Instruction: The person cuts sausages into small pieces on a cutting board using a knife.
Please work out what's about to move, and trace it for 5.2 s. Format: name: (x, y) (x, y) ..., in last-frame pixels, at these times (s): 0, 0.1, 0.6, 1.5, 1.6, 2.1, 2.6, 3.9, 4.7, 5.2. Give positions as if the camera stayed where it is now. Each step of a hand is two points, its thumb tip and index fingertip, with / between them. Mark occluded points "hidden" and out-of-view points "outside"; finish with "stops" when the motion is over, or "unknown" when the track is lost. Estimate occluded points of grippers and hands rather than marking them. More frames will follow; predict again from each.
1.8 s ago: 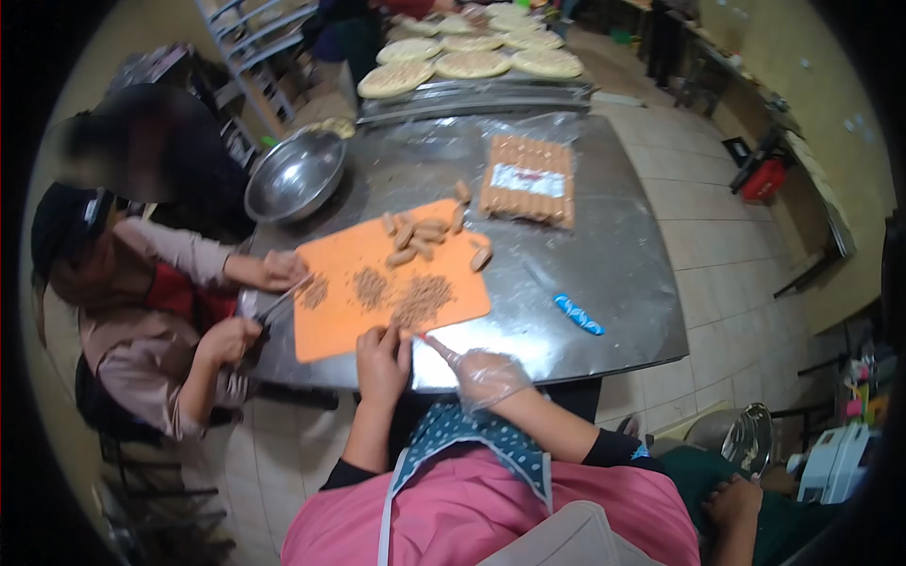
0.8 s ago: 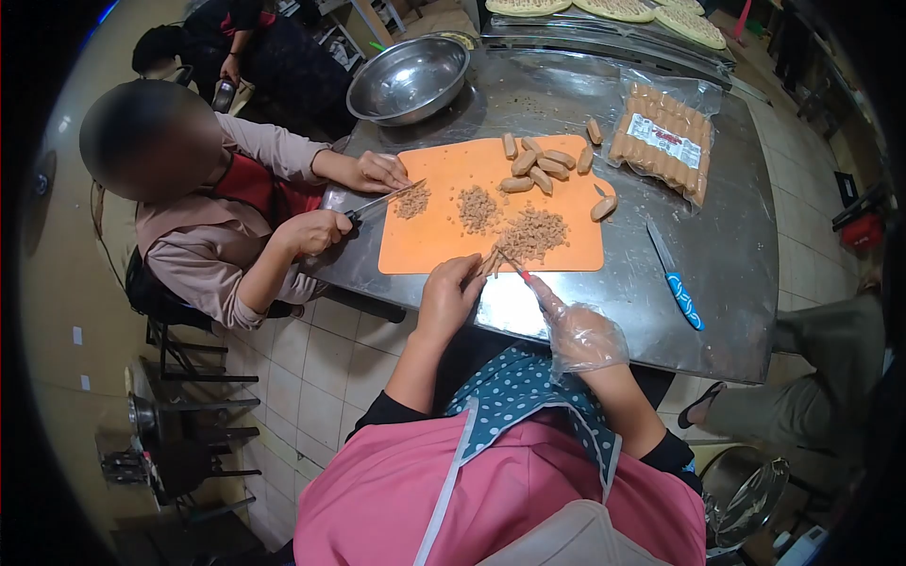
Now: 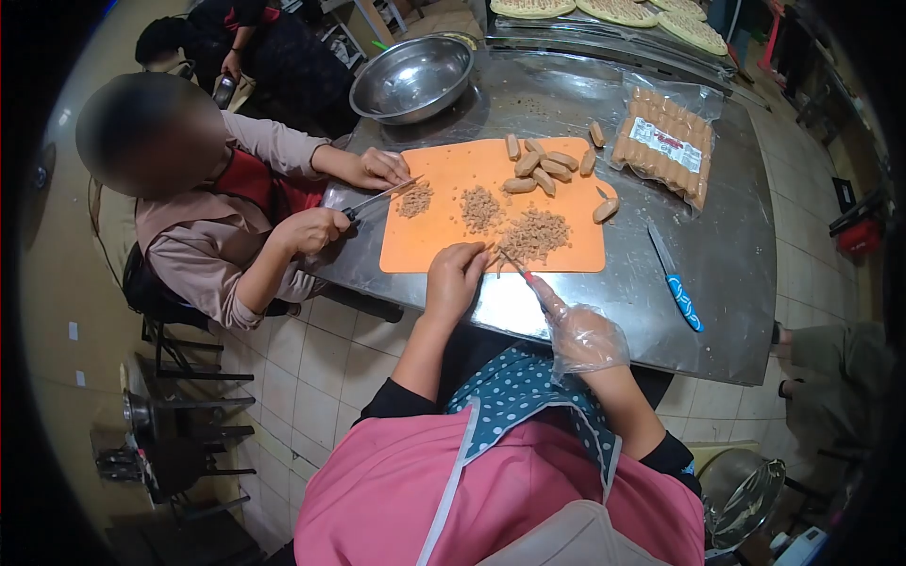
red-handled knife: (532, 282) (533, 281) (529, 281) (527, 276) (523, 273) (538, 293) (513, 273) (530, 285) stops
left hand: (485, 259)/(478, 249) (500, 266)/(486, 253) (502, 258)/(495, 250) (499, 260)/(495, 256) (500, 259)/(496, 255) (497, 259)/(494, 255) stops
right hand: (561, 327)/(541, 279) (562, 328)/(542, 279) (562, 332)/(538, 281) (546, 318)/(534, 276) (547, 318)/(532, 274) (570, 344)/(546, 291) (542, 322)/(521, 273) (562, 337)/(540, 286) stops

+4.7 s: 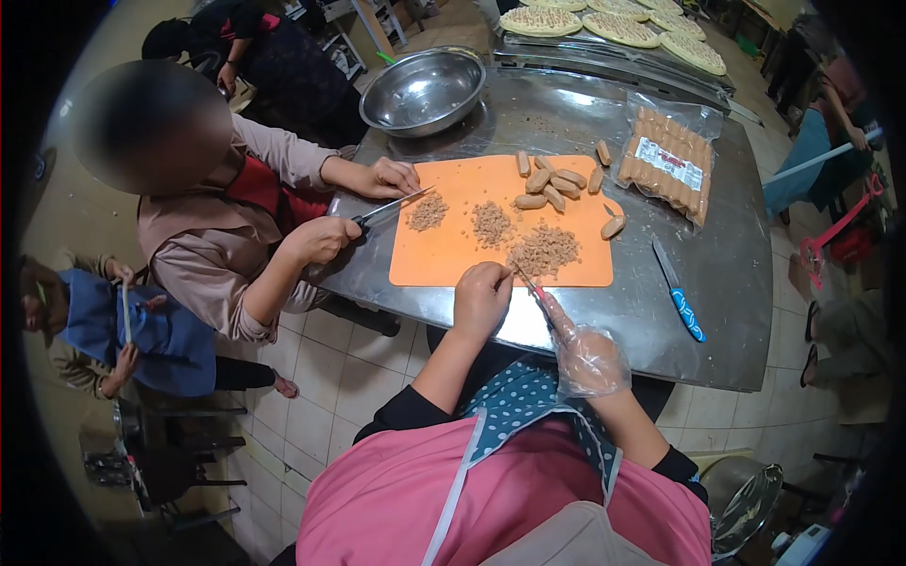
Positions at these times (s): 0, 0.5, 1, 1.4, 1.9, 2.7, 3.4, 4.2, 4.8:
red-handled knife: (541, 294) (541, 302) (535, 295) (536, 302) (530, 291) (529, 294) (541, 301) (537, 302) (518, 288)
right hand: (570, 348)/(551, 294) (571, 351)/(551, 298) (564, 343)/(543, 296) (562, 345)/(541, 301) (559, 338)/(538, 289) (563, 342)/(540, 294) (576, 347)/(552, 297) (565, 343)/(543, 298) (552, 335)/(527, 285)

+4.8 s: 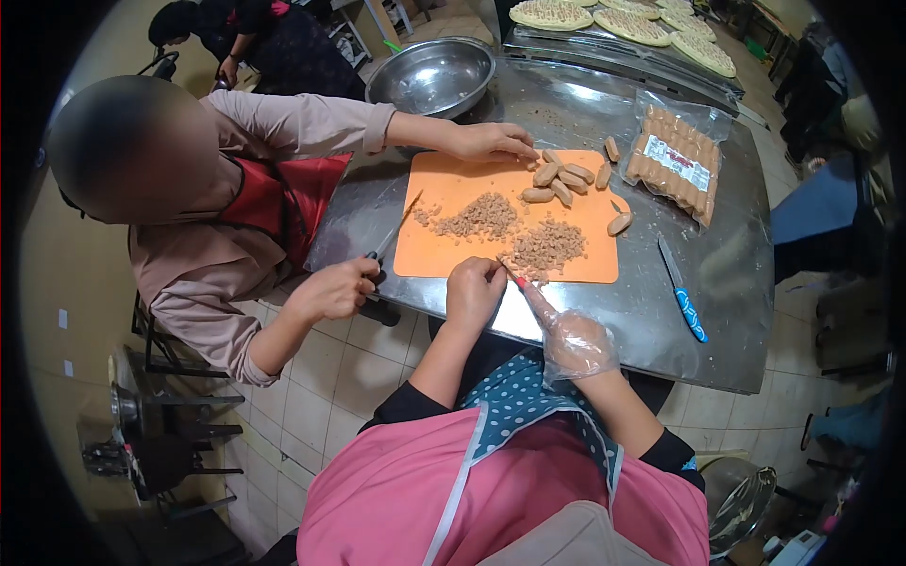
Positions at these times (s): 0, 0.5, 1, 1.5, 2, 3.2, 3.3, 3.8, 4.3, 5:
red-handled knife: (525, 286) (537, 295) (544, 304) (584, 283) (599, 289) (639, 272) (646, 285) stops
pile of diced sausage: (549, 245) (549, 245) (549, 245) (549, 245) (555, 245) (549, 247) (544, 247) (519, 243) (514, 236) (492, 218)
left hand: (502, 270)/(495, 269) (505, 271)/(498, 273) (503, 265)/(500, 265) (545, 270)/(546, 242) (554, 270)/(526, 223) (526, 241)/(505, 207) (503, 240)/(493, 218) (501, 274)/(493, 264) (471, 256)/(466, 243) (437, 270)/(430, 260)
right hand: (559, 335)/(536, 285) (560, 335)/(543, 294) (572, 346)/(551, 300) (597, 322)/(587, 287) (609, 322)/(609, 285) (635, 301)/(642, 268) (602, 303)/(615, 264) (533, 264)/(551, 213) (552, 282)/(567, 231) (467, 254)/(462, 223)

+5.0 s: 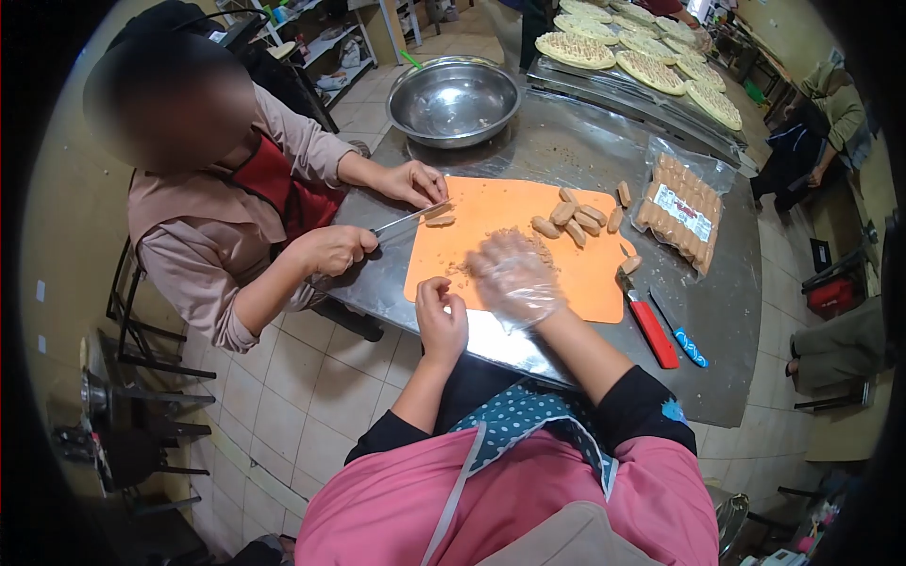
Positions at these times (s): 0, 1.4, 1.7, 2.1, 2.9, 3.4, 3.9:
pile of diced sausage: (512, 249) (533, 262) (533, 262) (529, 260) (528, 255) (538, 238) (561, 251)
left hand: (451, 294)/(446, 283) (461, 297)/(454, 279) (461, 297)/(455, 279) (465, 296)/(462, 282) (467, 295)/(465, 283) (468, 295)/(466, 283) (472, 300)/(474, 289)
right hand: (484, 282)/(482, 250) (543, 335)/(527, 317) (557, 342)/(548, 329) (555, 291)/(555, 282) (531, 265)/(519, 221) (534, 273)/(528, 257) (480, 277)/(470, 256)

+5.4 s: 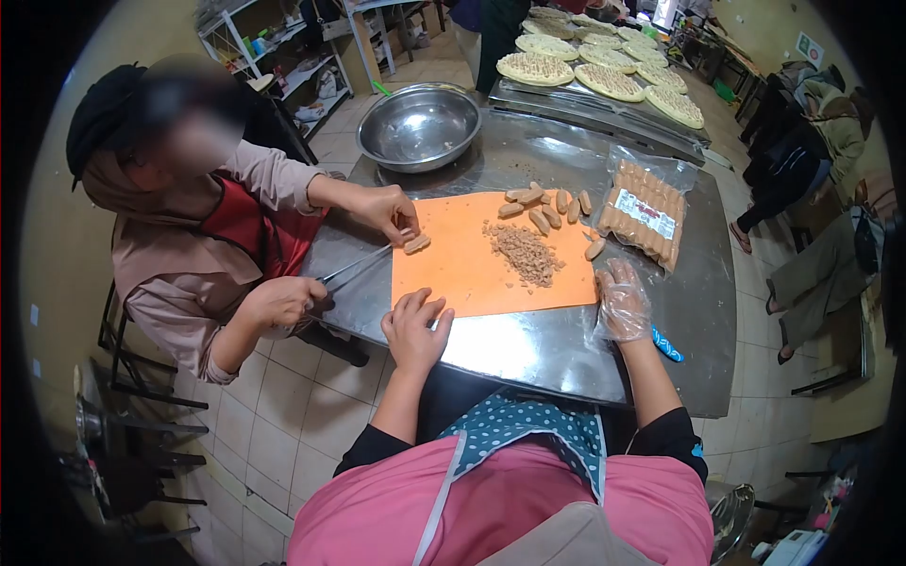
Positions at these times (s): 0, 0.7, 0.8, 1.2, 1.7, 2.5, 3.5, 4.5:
red-handled knife: (628, 325) (628, 325) (628, 325) (628, 325) (628, 325) (628, 325) (628, 325) (599, 306)
short sausage piece: (511, 209) (511, 209) (511, 209) (511, 209) (511, 209) (515, 212) (496, 244) (459, 276)
pile of diced sausage: (525, 253) (525, 253) (525, 253) (525, 253) (501, 251) (506, 264) stops
left hand: (448, 315)/(440, 305) (415, 309)/(416, 300) (414, 309)/(416, 299) (413, 307)/(414, 298) (412, 307)/(414, 298) (504, 245)/(500, 223) (485, 246)/(483, 231) (466, 284)/(453, 271)
right hand: (603, 284)/(603, 272) (565, 309)/(563, 294) (564, 313)/(563, 298) (529, 281)/(527, 272) (488, 300)/(475, 280) (575, 279)/(570, 266) (572, 285)/(567, 272) (596, 331)/(604, 285)

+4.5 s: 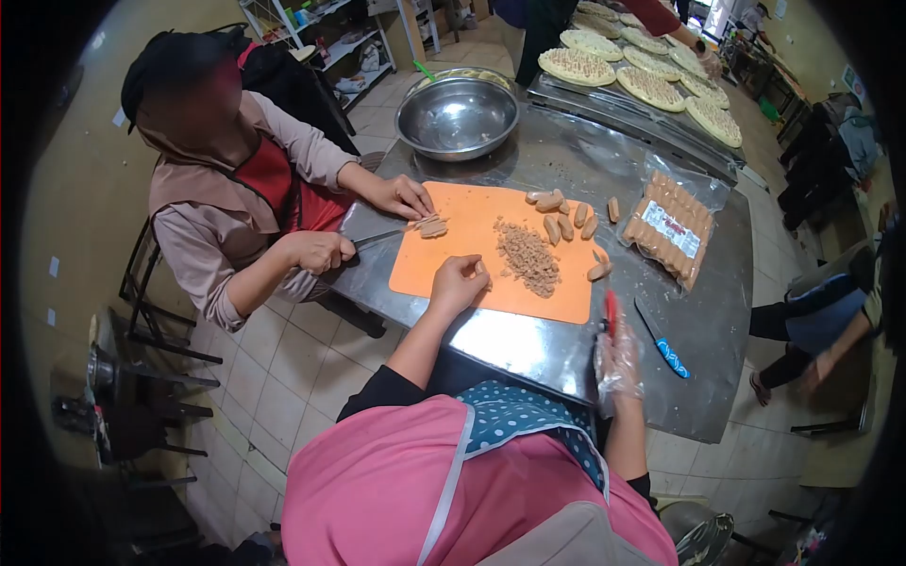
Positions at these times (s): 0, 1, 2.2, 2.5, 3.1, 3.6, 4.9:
red-handled knife: (612, 314) (505, 292) (505, 296) (500, 280) (522, 322) (517, 304) (504, 302)
short sausage piece: (478, 269) (487, 276) (492, 277) (489, 276) (495, 279) stops
right hand: (604, 338)/(618, 295) (520, 339)/(514, 291) (520, 344)/(514, 293) (512, 312)/(505, 275) (537, 367)/(532, 319) (527, 348)/(526, 300) (516, 350)/(515, 303)

